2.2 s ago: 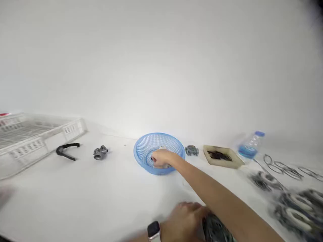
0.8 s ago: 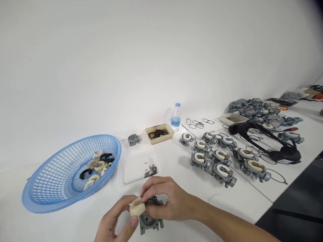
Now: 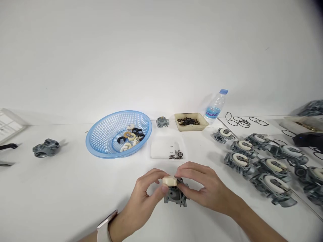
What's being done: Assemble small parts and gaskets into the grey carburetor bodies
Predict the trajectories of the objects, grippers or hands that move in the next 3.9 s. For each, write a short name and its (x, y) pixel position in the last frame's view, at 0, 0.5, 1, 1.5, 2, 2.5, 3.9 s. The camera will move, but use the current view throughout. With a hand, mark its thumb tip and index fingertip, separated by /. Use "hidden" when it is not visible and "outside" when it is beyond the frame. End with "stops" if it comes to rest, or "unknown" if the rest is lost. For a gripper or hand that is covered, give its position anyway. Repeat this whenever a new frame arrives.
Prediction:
cream horseshoe-shaped float: (170, 181) (174, 194) (175, 201) (171, 187) (175, 188) stops
left hand: (168, 182)/(172, 180) (168, 179)/(171, 191) (177, 208)/(179, 184) (175, 198)/(176, 179) (181, 202)/(180, 182) (186, 206)/(181, 183) (154, 154)/(147, 162)
right hand: (181, 184)/(174, 180) (174, 188)/(165, 180) (171, 195)/(170, 201) (192, 160)/(188, 158) (186, 155)/(183, 154) (180, 153)/(175, 154) (183, 149)/(179, 151)

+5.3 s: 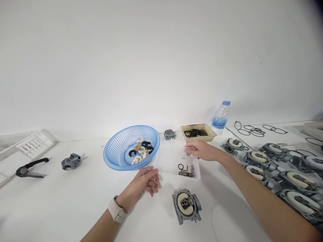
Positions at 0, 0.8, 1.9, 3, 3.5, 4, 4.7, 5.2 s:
translucent white parts tray: (178, 163) (178, 154) (170, 168) (180, 166) (178, 164) stops
small metal hinge pin: hidden hidden hidden hidden hidden hidden (182, 154) (193, 186)
left hand: (159, 168)/(157, 176) (160, 167)/(163, 174) (158, 167)/(156, 162) (163, 175)/(161, 164) (170, 191)/(172, 178) (187, 229)/(186, 187) (184, 224)/(186, 189) (186, 221)/(183, 191)
right hand: (187, 151)/(187, 153) (194, 156)/(190, 150) (179, 160)/(175, 161) (197, 155)/(190, 154) (187, 156)/(183, 158) (185, 157)/(181, 159) (185, 155)/(182, 155) (194, 182)/(191, 184)

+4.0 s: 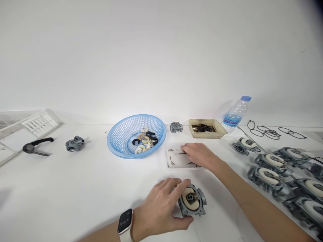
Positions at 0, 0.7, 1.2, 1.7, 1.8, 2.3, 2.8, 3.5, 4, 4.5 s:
small metal hinge pin: hidden (189, 149) (200, 183) (195, 188) (195, 190) (196, 190) (196, 192) (198, 195) (197, 196) hidden
left hand: (190, 223)/(192, 182) (187, 218)/(192, 184) (191, 216)/(189, 186) (189, 209)/(193, 191) (189, 208)/(192, 190) (189, 208)/(193, 190) (191, 208)/(193, 191) (190, 207)/(193, 189) (190, 207)/(193, 189) (170, 170)/(168, 172)
right hand: (191, 151)/(187, 154) (192, 150)/(189, 150) (202, 179)/(199, 181) (196, 187)/(196, 187) (196, 188)/(196, 188) (196, 187)/(197, 186) (201, 201)/(193, 187) (204, 203)/(193, 189) (205, 205)/(194, 194) (210, 160)/(216, 168)

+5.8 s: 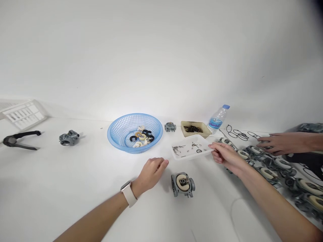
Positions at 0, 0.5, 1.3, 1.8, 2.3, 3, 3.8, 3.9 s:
translucent white parts tray: (192, 147) (192, 149) (194, 147) (193, 146) (185, 153) (181, 156) stops
right hand: (206, 146)/(215, 150) (207, 147)/(216, 152) (207, 145)/(218, 153) (207, 145)/(217, 153) (201, 158)/(207, 168) (189, 156)/(192, 159) (177, 161)/(173, 162) (176, 161)/(173, 161)

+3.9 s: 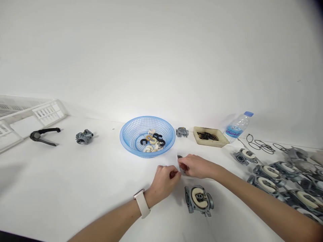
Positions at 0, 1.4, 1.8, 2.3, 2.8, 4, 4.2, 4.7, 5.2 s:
right hand: (190, 172)/(186, 171) (193, 171)/(188, 170) (193, 163)/(189, 160) (193, 165)/(188, 164) (185, 162)/(181, 160) (184, 166)/(181, 164) (194, 163)/(191, 163) (193, 166)/(185, 165) (194, 164)/(183, 162)

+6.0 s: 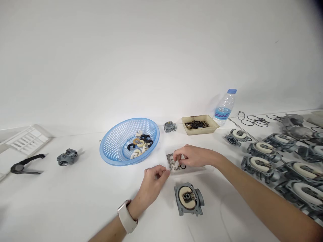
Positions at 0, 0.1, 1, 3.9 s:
grey carburetor body: hidden hidden (11, 184) (59, 175)
left hand: (169, 170)/(168, 178) (169, 170)/(168, 178) (167, 168)/(166, 177) (79, 166)/(64, 169)
right hand: (184, 161)/(176, 163) (185, 160)/(176, 162) (194, 167)/(187, 166) (266, 236)/(253, 218)

